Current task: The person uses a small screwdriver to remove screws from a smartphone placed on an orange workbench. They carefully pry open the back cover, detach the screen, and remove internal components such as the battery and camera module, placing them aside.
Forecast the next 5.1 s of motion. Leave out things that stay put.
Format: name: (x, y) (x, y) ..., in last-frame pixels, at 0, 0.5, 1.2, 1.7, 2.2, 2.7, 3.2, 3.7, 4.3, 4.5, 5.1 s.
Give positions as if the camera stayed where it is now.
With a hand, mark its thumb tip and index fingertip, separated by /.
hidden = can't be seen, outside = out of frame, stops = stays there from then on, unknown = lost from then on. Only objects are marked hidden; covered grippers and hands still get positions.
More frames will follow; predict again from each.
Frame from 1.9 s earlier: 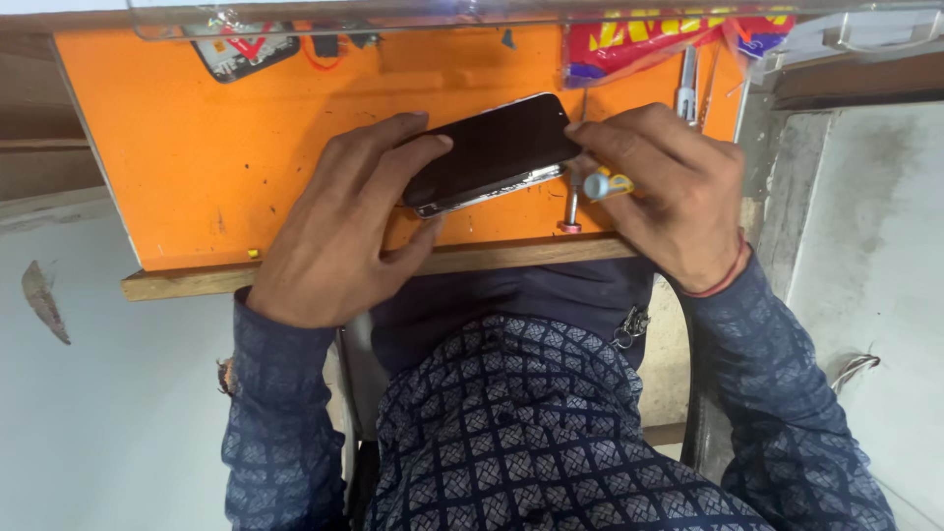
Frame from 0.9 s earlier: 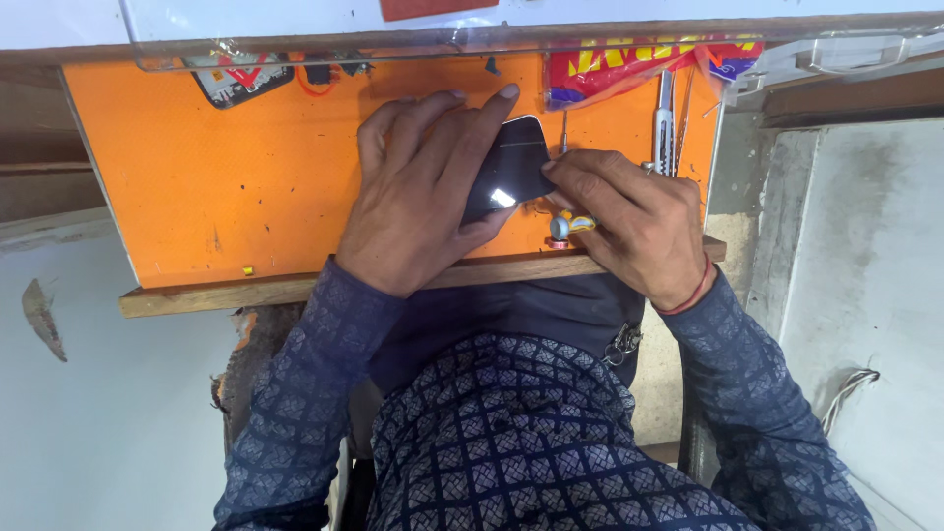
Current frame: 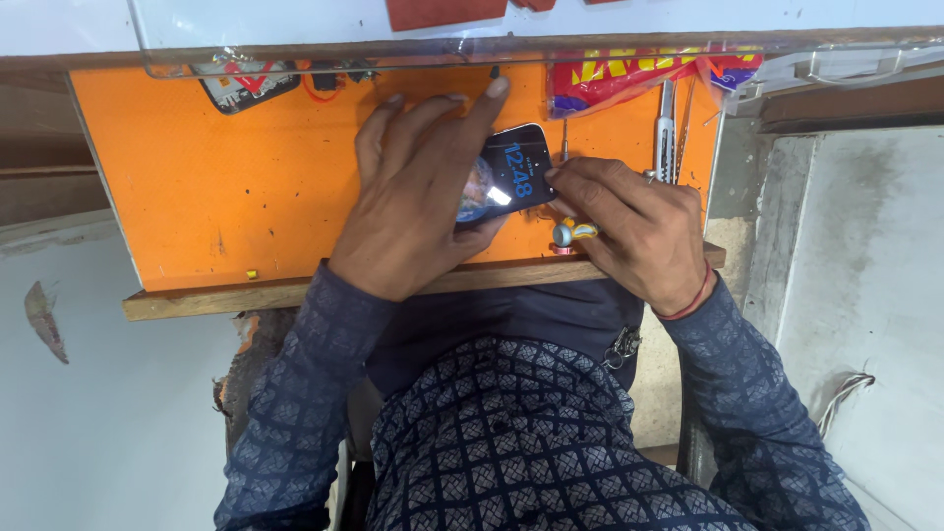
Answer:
black smartphone screen panel: (509, 171) (508, 172) (509, 173) (510, 174) (509, 175) (505, 176) (498, 178) (498, 170) (479, 182) stops
left hand: (501, 225)/(490, 89) (512, 219)/(481, 75) (510, 223)/(481, 79) (510, 224)/(482, 81) (513, 223)/(483, 85) (503, 245)/(485, 101) (508, 253)/(511, 137) (517, 281)/(519, 204) (456, 263)/(438, 139) (438, 260)/(421, 142) (400, 217)/(401, 151)

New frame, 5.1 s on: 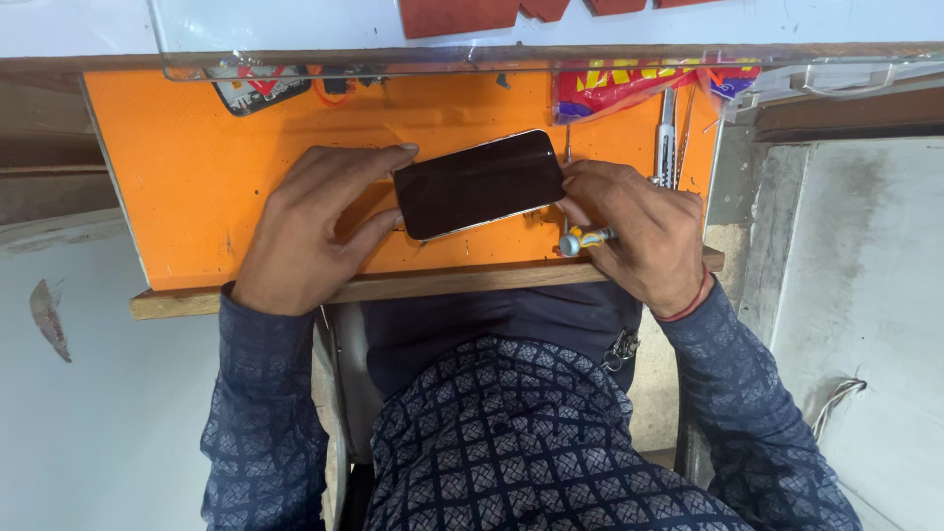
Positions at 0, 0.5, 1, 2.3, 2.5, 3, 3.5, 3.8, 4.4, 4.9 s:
black smartphone screen panel: (479, 184) (480, 186) (475, 186) (470, 193) (467, 190) stops
small silver screwdriver with yellow rubber band: (584, 240) (578, 241) (577, 244) (575, 232) (574, 227) stops
left hand: (403, 218)/(405, 153) (400, 220)/(413, 157) (434, 249)/(410, 141) (429, 253)/(396, 142) (423, 252)/(394, 147) (423, 248)/(385, 159) (420, 246)/(375, 165) (415, 245)/(370, 171) (423, 248)/(373, 179) (415, 244)/(379, 176)
right hand: (560, 205)/(572, 182) (560, 212)/(575, 191) (556, 211)/(564, 192) (547, 214)/(564, 200) (555, 212)/(562, 195) (557, 204)/(562, 190) (579, 214)/(564, 189) (554, 212)/(560, 196) (551, 211)/(558, 195) (550, 205)/(561, 190)

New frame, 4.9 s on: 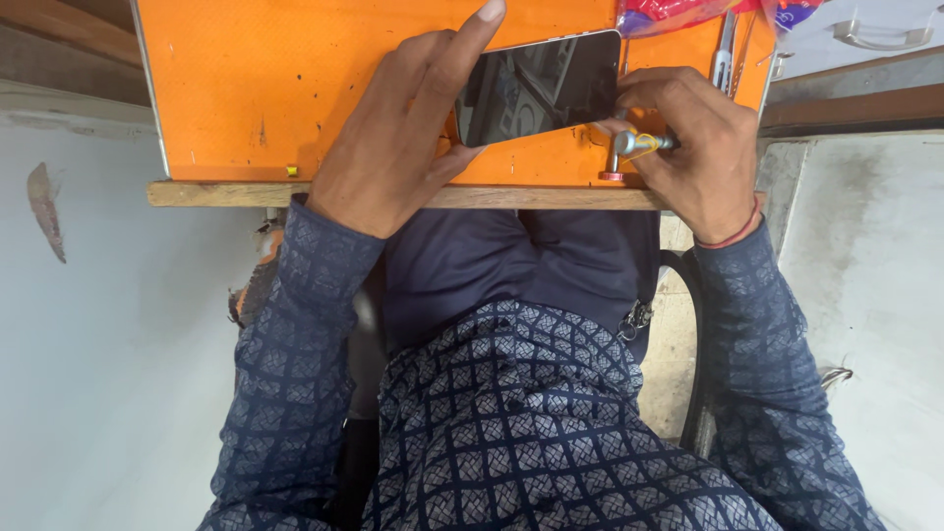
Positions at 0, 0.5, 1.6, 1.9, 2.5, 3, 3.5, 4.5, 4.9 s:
black smartphone screen panel: (537, 89) (537, 85) (528, 85) (528, 87) (532, 84) (531, 87) (539, 83) (542, 38) (541, 43)
small silver screwdriver with yellow rubber band: (640, 143) (644, 153) (549, 158) (554, 165) (560, 169) (647, 111) (661, 105) (588, 116) (555, 105)
left hand: (469, 153)/(475, 32) (476, 150)/(473, 20) (475, 151)/(465, 12) (479, 151)/(466, 14) (481, 147)/(467, 11) (479, 155)/outside (487, 147)/(455, 1) (451, 74)/(454, 23) (452, 76)/(454, 40)
right hand: (616, 127)/(634, 108) (599, 126)/(635, 93) (531, 143)/(529, 75) (540, 144)/(541, 74) (549, 154)/(547, 80) (590, 135)/(619, 47) (628, 85)/(627, 61) (557, 113)/(559, 88) (546, 110)/(528, 71)

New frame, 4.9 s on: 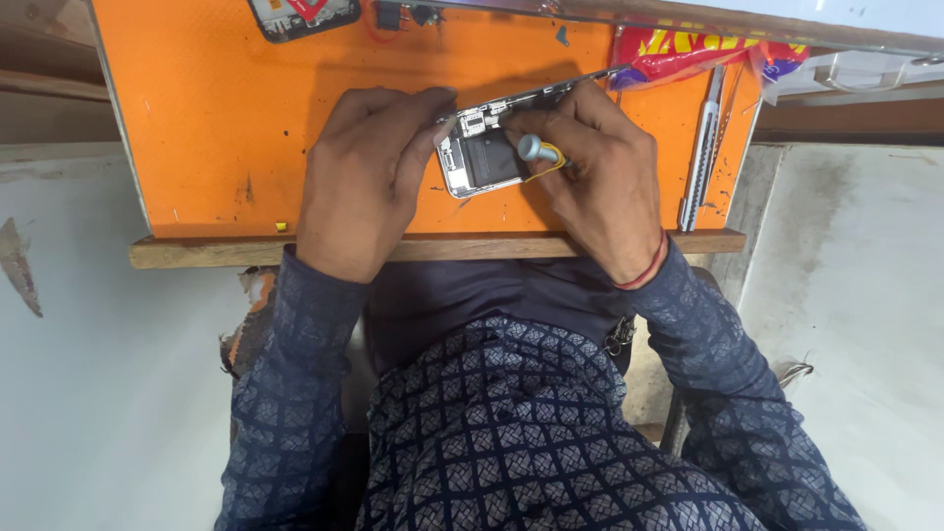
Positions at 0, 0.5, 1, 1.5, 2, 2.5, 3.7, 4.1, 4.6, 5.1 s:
small silver screwdriver with yellow rubber band: (541, 150) (535, 153) (546, 143) (533, 159) (534, 154) (546, 134) (659, 110) (632, 140) (603, 154) (630, 155)
right hand: (533, 154)/(514, 119) (525, 157)/(507, 124) (518, 144)/(517, 118) (522, 161)/(508, 120) (530, 162)/(508, 133) (517, 142)/(516, 119) (614, 98)/(609, 106) (601, 145)/(576, 107) (575, 158)/(569, 104) (609, 133)/(561, 120)

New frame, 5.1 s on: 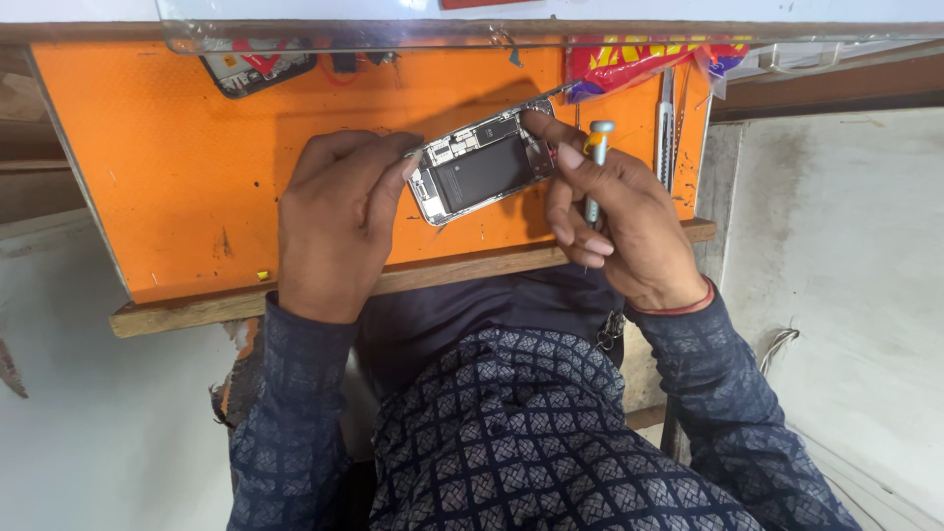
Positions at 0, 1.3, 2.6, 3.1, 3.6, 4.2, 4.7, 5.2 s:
small silver screwdriver with yellow rubber band: (596, 165) (532, 184) (516, 156) (507, 150) (503, 146) (495, 157) (492, 145) (489, 147)
right hand: (572, 149)/(525, 135) (508, 197)/(476, 152) (498, 168)/(476, 152) (479, 157)/(472, 133) (479, 157)/(478, 134) (487, 171)/(475, 141) (478, 154)/(480, 137) (478, 153)/(481, 139)

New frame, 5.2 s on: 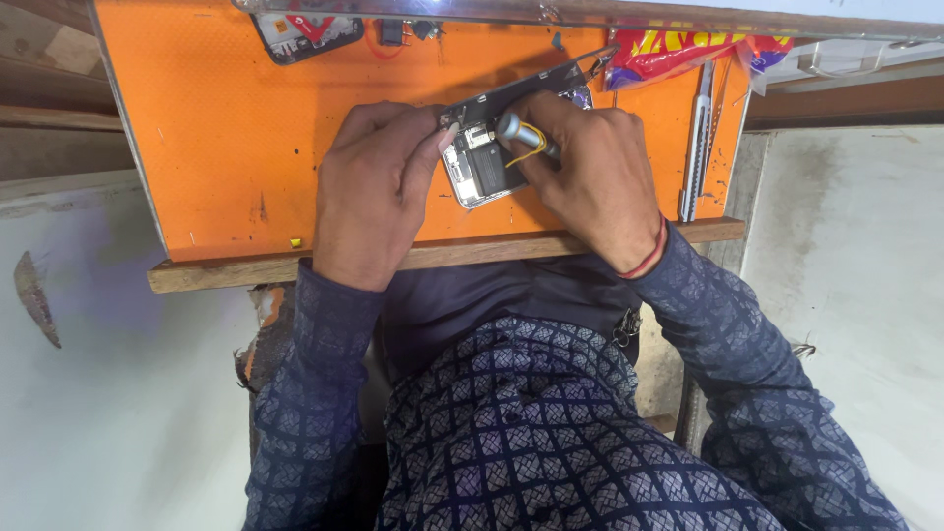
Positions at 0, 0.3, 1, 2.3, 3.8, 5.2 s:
small silver screwdriver with yellow rubber band: (522, 133) (570, 142) (546, 160) (631, 79) (626, 77) (616, 86)
left hand: (444, 138)/(436, 122) (444, 136)/(437, 118) (439, 137)/(433, 118) (433, 132)/(426, 114) (425, 123)/(424, 107) (427, 123)/(426, 107)
right hand: (512, 138)/(515, 124) (540, 145)/(542, 130) (532, 165)/(503, 124) (600, 80)/(609, 70) (596, 75)/(603, 56) (608, 83)/(606, 60)

